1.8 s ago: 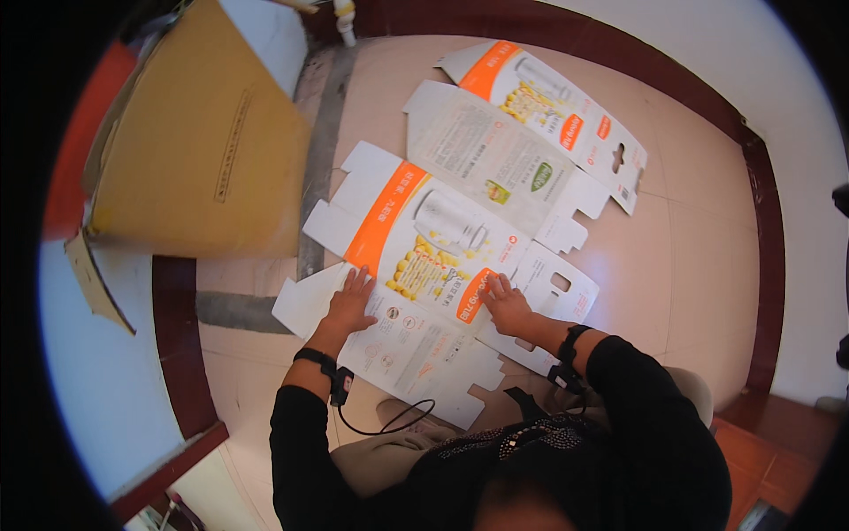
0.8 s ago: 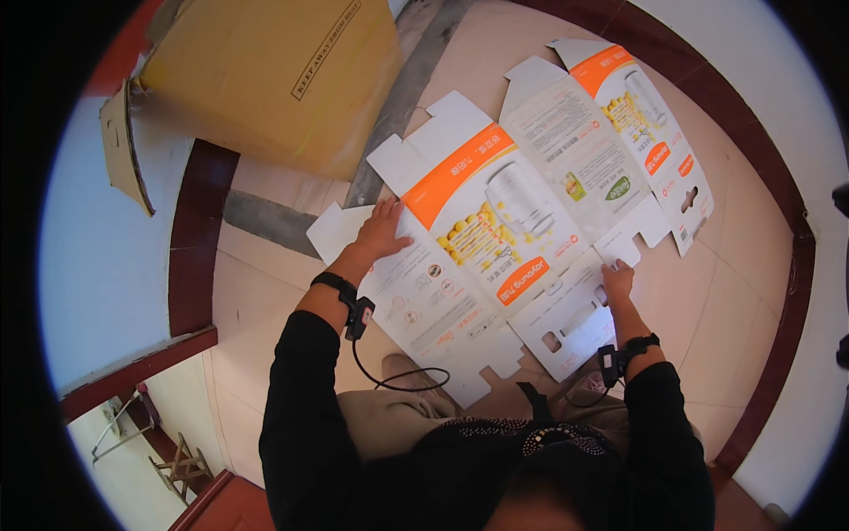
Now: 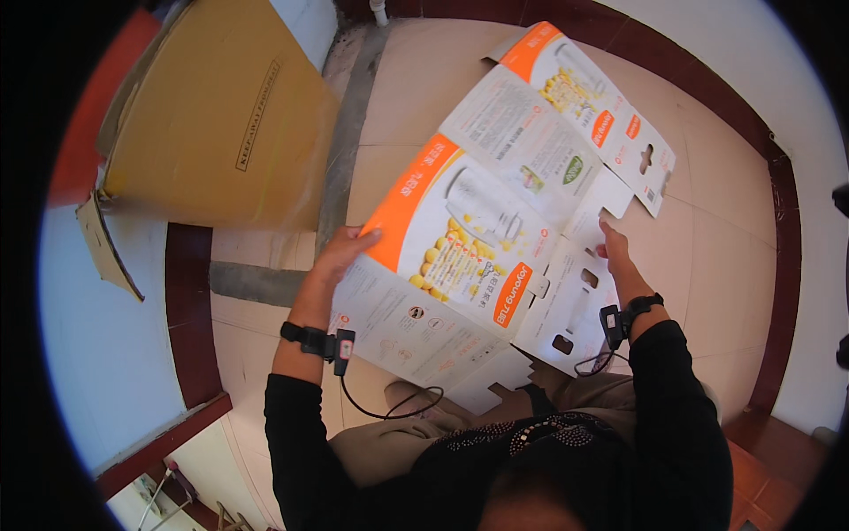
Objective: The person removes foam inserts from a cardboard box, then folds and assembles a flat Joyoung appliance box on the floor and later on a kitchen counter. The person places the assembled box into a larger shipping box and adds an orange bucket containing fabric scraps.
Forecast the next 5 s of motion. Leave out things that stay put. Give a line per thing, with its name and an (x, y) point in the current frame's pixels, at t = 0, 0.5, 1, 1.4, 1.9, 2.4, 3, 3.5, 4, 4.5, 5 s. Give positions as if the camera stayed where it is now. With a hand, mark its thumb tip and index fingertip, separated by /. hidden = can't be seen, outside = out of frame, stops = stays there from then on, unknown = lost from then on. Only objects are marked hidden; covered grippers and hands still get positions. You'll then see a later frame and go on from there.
flattened white and orange Joyoung box: (497, 192) (570, 179) (555, 244) (628, 240) (580, 171) (571, 161) (565, 176) (564, 161) (572, 163) (508, 151) (570, 190)
left hand: (381, 230)/(382, 237) (447, 212)/(440, 227) (456, 279)/(458, 285) (534, 271)/(528, 277) (465, 212)/(463, 221) (450, 193)/(431, 216) (444, 207)/(437, 224) (446, 192)/(432, 208) (451, 183)/(449, 198) (406, 188)/(407, 200) (442, 237)/(419, 243)
right hand: (600, 219)/(601, 233) (651, 241)/(666, 238) (612, 306)/(602, 320) (684, 310)/(657, 296) (620, 253)/(611, 249) (600, 284)/(616, 294) (554, 322)/(549, 330) (558, 304)/(553, 307) (579, 288)/(566, 299) (537, 263)/(530, 278) (534, 322)/(514, 323)

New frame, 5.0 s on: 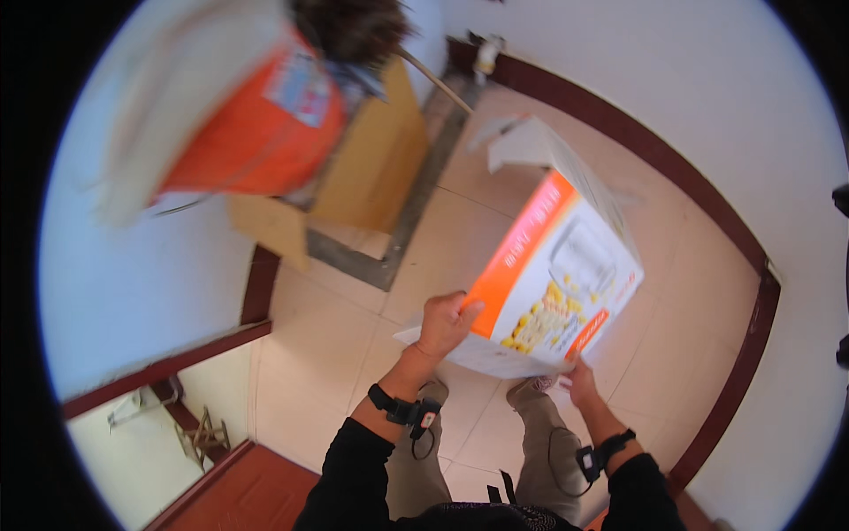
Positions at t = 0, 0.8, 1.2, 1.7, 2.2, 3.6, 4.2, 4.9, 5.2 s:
flattened white and orange Joyoung box: (581, 246) outside outside (182, 523) (127, 454) (86, 287) (85, 230) (96, 186) (95, 173)
left hand: (480, 302)/(469, 307) outside outside outside (138, 477)/(141, 482) (84, 305)/(86, 310) (83, 258)/(86, 255) (96, 205)/(99, 202) (91, 191)/(94, 187)
right hand: (576, 351)/(563, 355) outside/(554, 526) outside/(315, 524) (232, 466)/(239, 460) (193, 428)/(200, 428) (125, 279)/(125, 281) (112, 201)/(118, 200) (96, 175)/(99, 174) (98, 162)/(100, 161)

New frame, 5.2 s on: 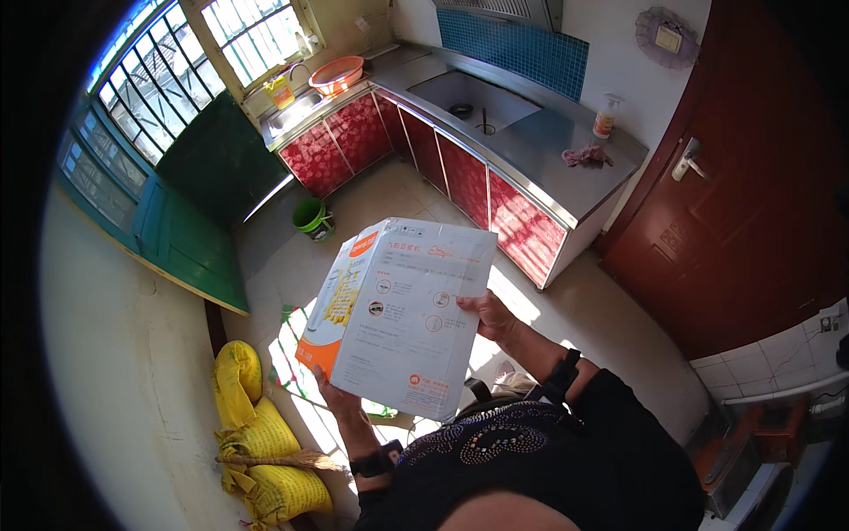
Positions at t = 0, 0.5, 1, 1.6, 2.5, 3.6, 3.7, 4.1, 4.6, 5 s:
flattened white and orange Joyoung box: (371, 299) (368, 154) (426, 38) (469, 83) (468, 79) (481, 87) (484, 86) (492, 89) (492, 86) (487, 94)
left hand: (313, 364)/(326, 339) (326, 237)/(339, 233) (377, 81)/(378, 85) (418, 113)/(414, 113) (418, 112)/(414, 113) (421, 78)/(426, 86) (428, 76)/(431, 82) (439, 74)/(441, 79) (441, 68)/(433, 80) (437, 84)/(428, 91)
right hand: (455, 299)/(444, 282) (412, 109)/(401, 105) (525, 72)/(526, 68) (538, 112)/(541, 116) (513, 72)/(525, 77) (531, 89)/(535, 92) (536, 89)/(539, 92) (544, 94)/(548, 97) (546, 96)/(553, 95) (526, 101)/(535, 94)

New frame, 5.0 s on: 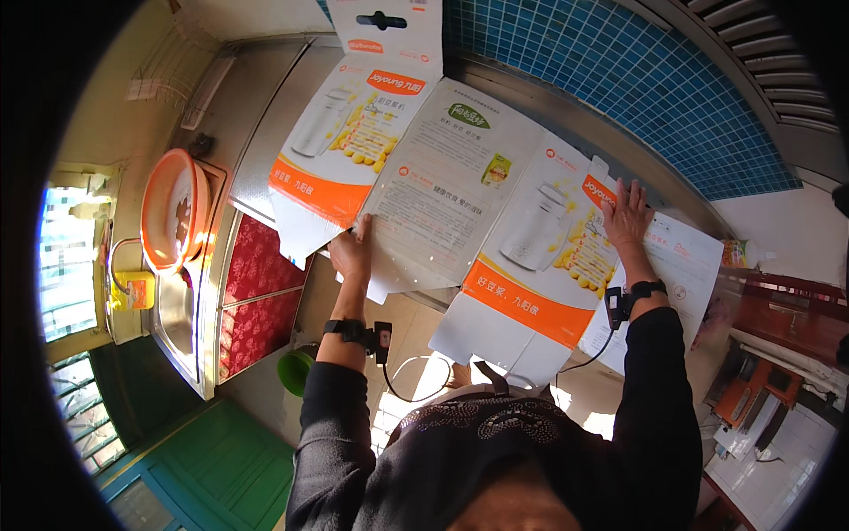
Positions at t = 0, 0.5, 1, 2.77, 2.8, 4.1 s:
flattened white and orange Joyoung box: (520, 219) (532, 194) (536, 183) (526, 212) (523, 211) (528, 201)
left hand: (366, 216)/(352, 233) (362, 196)/(352, 221) (369, 192)/(351, 228) (466, 167)/(437, 133) (474, 157)/(448, 121) (347, 36)/(339, 51)
right hand: (604, 204)/(620, 180) (684, 251)/(711, 240) (689, 246)/(704, 249) (641, 234)/(663, 220) stops

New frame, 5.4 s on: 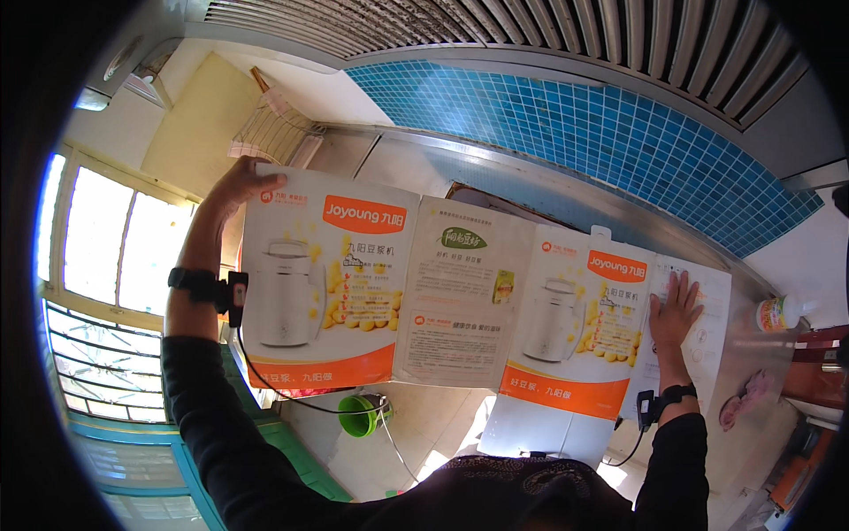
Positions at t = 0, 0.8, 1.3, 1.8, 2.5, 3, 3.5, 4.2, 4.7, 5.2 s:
flattened white and orange Joyoung box: (524, 305) (542, 282) (550, 264) (547, 252) (548, 248) (532, 283) (535, 278) (540, 285) stops
left hand: (283, 181)/(274, 170) (394, 149)/(380, 151) (410, 131)/(398, 125) (508, 215)/(501, 180) (502, 219)/(499, 185) (447, 271)/(430, 239) (453, 261)/(434, 234) (453, 265)/(435, 239) (449, 272)/(431, 247) (385, 271)/(373, 250)
right hand: (654, 297)/(675, 273) (661, 292)/(682, 272) (670, 262)/(691, 248) (685, 276)/(706, 261) (698, 321)/(714, 306) (675, 342)/(694, 325) (659, 333)/(686, 322) (663, 331)/(690, 322) (496, 345)/(515, 315) (482, 350)/(498, 321)

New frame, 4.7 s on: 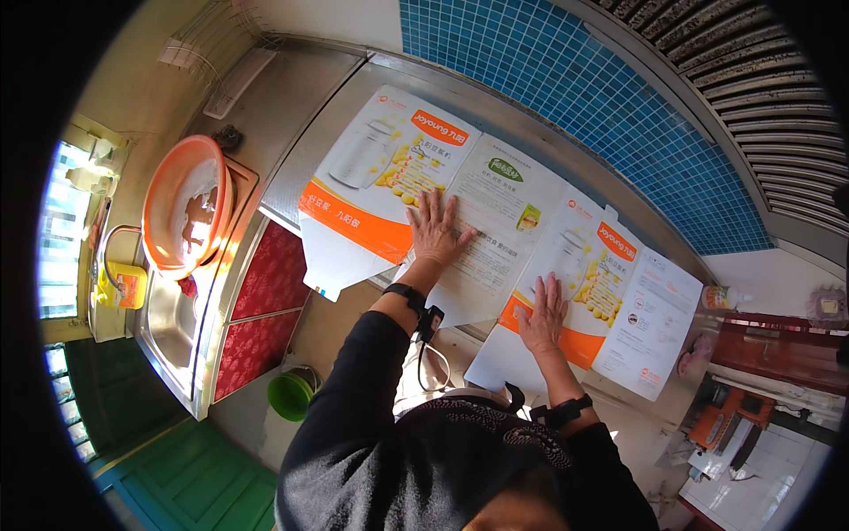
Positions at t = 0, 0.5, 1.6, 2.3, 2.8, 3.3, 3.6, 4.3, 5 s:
flattened white and orange Joyoung box: (547, 255) (547, 255) (552, 232) (554, 223) (574, 200) (559, 204) (578, 200) (560, 192) (551, 201)
left hand: (474, 230)/(451, 197) (383, 219)/(367, 191) (472, 279)/(483, 229) (503, 306)/(538, 274) (540, 255)/(563, 235) (526, 272)/(546, 249) (542, 261)/(562, 241) (537, 262)/(557, 235) (523, 276)/(542, 238)
right hand: (516, 310)/(540, 282) (495, 315)/(514, 285) (590, 368)/(615, 355) (609, 361)/(616, 348) (634, 348)/(643, 337) (603, 336)/(610, 343) (684, 344)/(703, 352) (679, 338)/(681, 335) (661, 334)/(675, 330)

